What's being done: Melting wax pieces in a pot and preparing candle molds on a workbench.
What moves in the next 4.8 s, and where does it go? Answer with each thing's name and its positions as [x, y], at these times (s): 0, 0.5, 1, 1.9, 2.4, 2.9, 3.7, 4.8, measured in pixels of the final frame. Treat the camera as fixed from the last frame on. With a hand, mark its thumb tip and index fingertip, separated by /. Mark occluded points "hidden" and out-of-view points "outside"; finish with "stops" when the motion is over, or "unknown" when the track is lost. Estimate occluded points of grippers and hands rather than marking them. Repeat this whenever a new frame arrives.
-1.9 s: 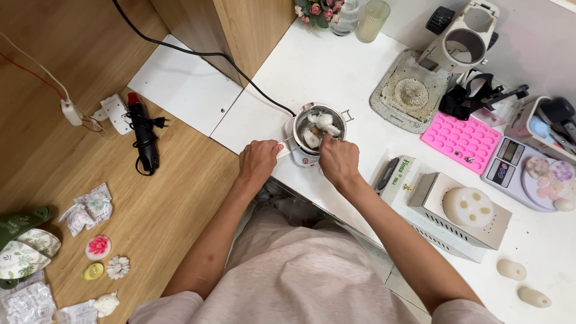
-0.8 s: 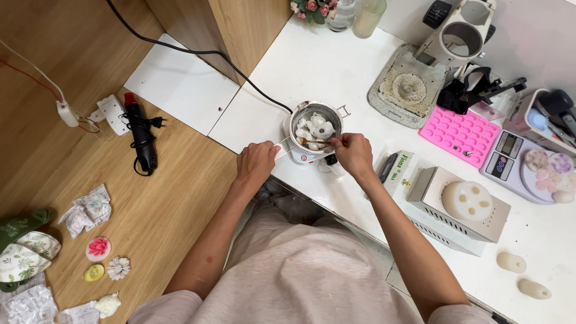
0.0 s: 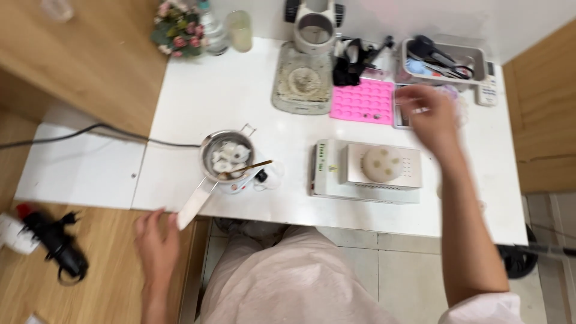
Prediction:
curved metal tweezers: hidden hidden hidden [227, 151] [220, 160] [218, 158] [219, 117] [226, 145]
small wax-coated metal wick tab: hidden hidden hidden hidden hidden hidden [202, 122] [222, 122]
left hand: [172, 216]/[163, 210] [157, 215]/[146, 215] [153, 220]/[146, 218] [146, 233]/[143, 231] [143, 232]/[139, 231] [144, 233]/[140, 232] [143, 232]/[139, 232] [152, 229]/[149, 227]
right hand: [404, 106]/[397, 96] [412, 176]/[417, 177] [412, 154]/[416, 154] [238, 151]/[236, 148] [235, 160]/[228, 158] [230, 160]/[224, 156] [228, 123]/[220, 123] [231, 143]/[227, 146]

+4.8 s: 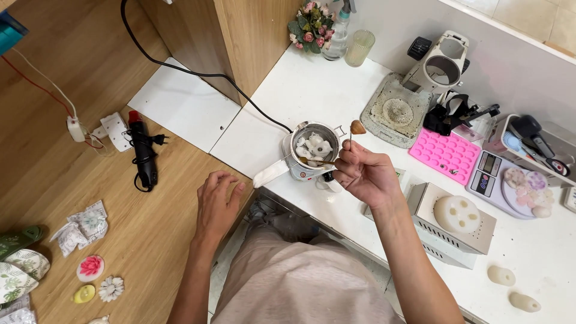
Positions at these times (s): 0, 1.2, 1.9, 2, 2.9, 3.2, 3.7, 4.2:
curved metal tweezers: [350, 147] [287, 168] [288, 163] [288, 163] [291, 157] [296, 158] [439, 157] [513, 189]
small wax-coated metal wick tab: [357, 127] [273, 170] [275, 166] [275, 166] [278, 161] [282, 157] [416, 146] hidden
left hand: [242, 185]/[237, 181] [259, 168]/[267, 172] [259, 167]/[268, 171] [260, 167]/[268, 171] [259, 167]/[268, 171] [259, 166]/[268, 171] [238, 179]/[245, 180] [224, 188]/[228, 192]
right hand: [355, 147]/[351, 148] [295, 171]/[289, 168] [297, 166]/[292, 163] [296, 167]/[292, 164] [301, 164]/[295, 159] [305, 159]/[301, 158] [448, 162]/[443, 157] [519, 191]/[516, 188]

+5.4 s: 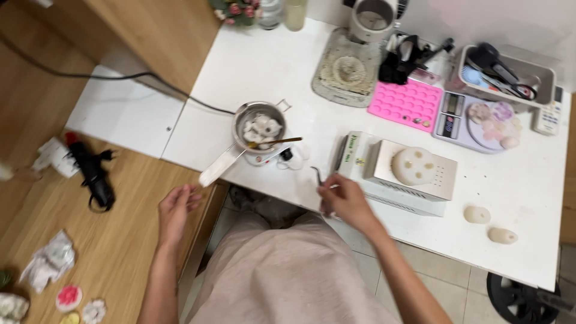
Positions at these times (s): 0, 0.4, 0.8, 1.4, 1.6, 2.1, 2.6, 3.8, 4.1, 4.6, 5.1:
small gold spoon: [276, 141] [276, 141] [266, 137] [280, 133] [280, 134] [279, 134] [272, 132] [277, 114] [275, 132] [274, 129] [269, 132]
curved metal tweezers: [320, 183] [298, 160] [293, 162] stops
left hand: [184, 186]/[193, 185] [171, 207]/[181, 206] [193, 178]/[187, 168] [187, 165]/[185, 153] [143, 207]/[148, 197] [146, 225]/[153, 211] [216, 169]/[205, 153] [220, 169]/[216, 155] stops
right hand: [327, 186]/[328, 189] [300, 162]/[310, 150] [281, 129]/[277, 128] [293, 131]/[291, 129] [292, 133]/[290, 130] [290, 134]/[288, 131] [283, 132]/[281, 129] [284, 111]/[282, 112] [279, 119]/[278, 121] [280, 117]/[280, 119] [272, 122]/[273, 125]

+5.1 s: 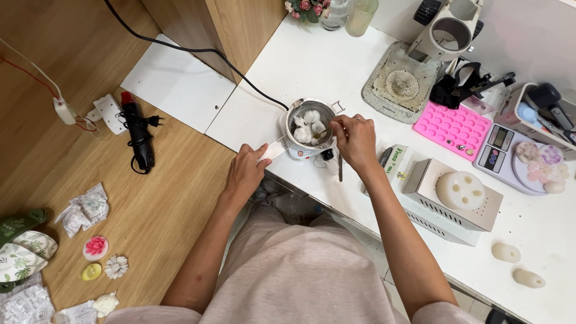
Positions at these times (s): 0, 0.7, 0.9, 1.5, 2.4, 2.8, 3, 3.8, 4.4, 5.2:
small gold spoon: [325, 132] [326, 134] [326, 135] [331, 130] [332, 125] [331, 124] [330, 123] [328, 125] [326, 119] [335, 112]
right hand: [332, 123]/[331, 126] [330, 122]/[330, 125] [333, 123]/[333, 126] [342, 122]/[340, 124] [340, 122]/[340, 123] [338, 121]/[337, 122] [337, 121]/[337, 122] [332, 123]/[332, 123] [333, 120]/[332, 119] [349, 107]/[347, 110]

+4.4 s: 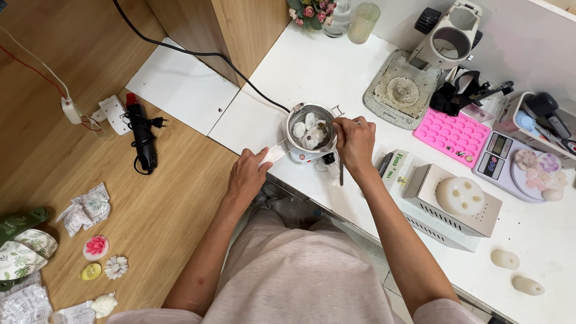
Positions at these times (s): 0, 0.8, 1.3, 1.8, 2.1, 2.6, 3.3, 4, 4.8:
small gold spoon: [328, 123] [336, 117] [329, 120] [332, 121] [331, 124] [328, 129] [309, 141] [300, 141] [297, 141]
curved metal tweezers: [341, 171] [341, 171] [341, 171] [341, 171] [341, 171] [341, 171] [344, 157] [351, 162] [328, 133]
left hand: [269, 164]/[266, 151] [269, 164]/[265, 151] [269, 164]/[266, 151] [268, 164]/[265, 151] [269, 165]/[265, 150] [277, 164]/[267, 144] [305, 144]/[307, 140] [291, 144]/[290, 140] [288, 148]/[288, 144]
right hand: [335, 124]/[334, 124] [350, 112]/[348, 115] [338, 119]/[338, 120] [343, 119]/[341, 119] [340, 123]/[339, 124] [337, 135]/[335, 133] [332, 152]/[334, 142] [346, 172]/[355, 165] [331, 133]/[335, 120]

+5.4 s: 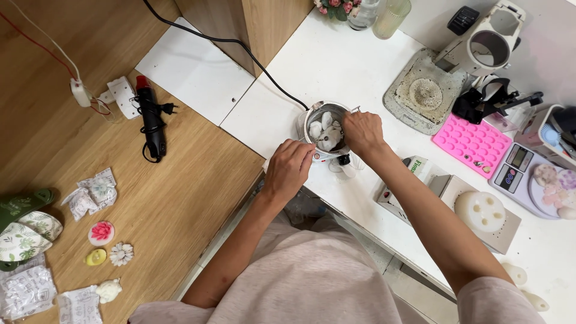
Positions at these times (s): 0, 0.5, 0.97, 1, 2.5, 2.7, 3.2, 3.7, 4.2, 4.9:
small gold spoon: [319, 147] [323, 138] [335, 145] stops
curved metal tweezers: [343, 131] [349, 134] [349, 141] stops
left hand: [313, 152]/[313, 147] [317, 149]/[317, 144] [326, 163]/[333, 157] [326, 163]/[333, 157] [330, 163]/[333, 161] [329, 163]/[333, 161] [328, 164]/[331, 162] [328, 162]/[333, 158] stops
right hand: [353, 129]/[353, 129] [355, 134]/[355, 136] [355, 143]/[355, 144] stops

